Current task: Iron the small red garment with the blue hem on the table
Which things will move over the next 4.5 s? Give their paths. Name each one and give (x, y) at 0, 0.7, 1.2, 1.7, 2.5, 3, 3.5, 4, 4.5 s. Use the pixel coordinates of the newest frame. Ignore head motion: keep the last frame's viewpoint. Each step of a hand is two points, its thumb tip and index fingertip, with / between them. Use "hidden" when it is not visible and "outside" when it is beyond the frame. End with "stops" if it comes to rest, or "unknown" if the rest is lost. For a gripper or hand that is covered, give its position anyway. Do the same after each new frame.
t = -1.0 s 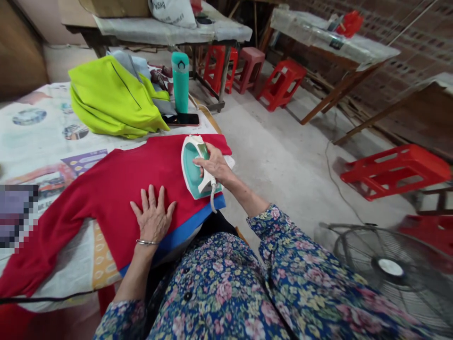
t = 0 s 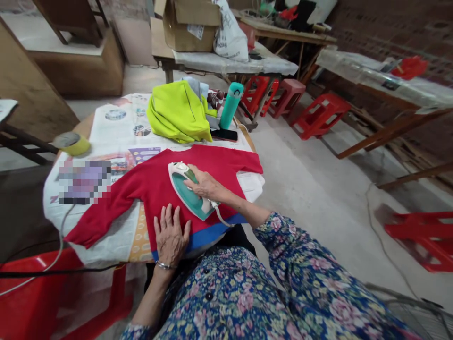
teal and white steam iron: (191, 190) (196, 210) (175, 190) (181, 208) (187, 188) (189, 201) (189, 199) (184, 176) (195, 160)
left hand: (185, 220)/(178, 206) (177, 223)/(178, 217) (176, 227)/(180, 225) (169, 225)/(172, 220) (169, 226)/(174, 222) (174, 215)/(176, 213) (197, 190)/(192, 186) (182, 174)/(181, 167) (195, 154)/(193, 144)
right hand: (181, 182)/(182, 169) (186, 204)/(183, 188) (163, 184)/(162, 173) (168, 205)/(165, 189) (173, 179)/(170, 173) (173, 191)/(174, 174) (191, 180)/(184, 180) (209, 188)/(206, 178) (203, 192)/(200, 181)

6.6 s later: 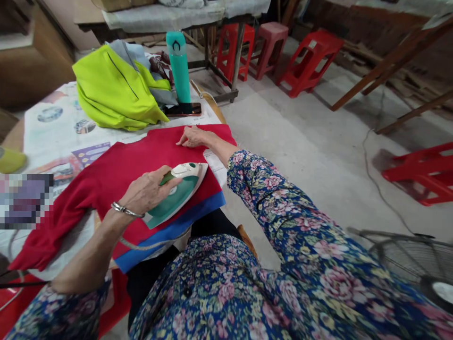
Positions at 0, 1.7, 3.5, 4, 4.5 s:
teal and white steam iron: (175, 193) (115, 219) (125, 224) (138, 209) (170, 201)
left hand: (178, 178)/(171, 179) (100, 208)/(100, 215) (117, 206)/(104, 212) (136, 197)/(122, 193) (174, 196)/(175, 182)
right hand: (179, 144)/(176, 146) (184, 148)/(176, 145) (181, 150)/(176, 145) (175, 160)/(176, 146) (183, 145)/(176, 146)

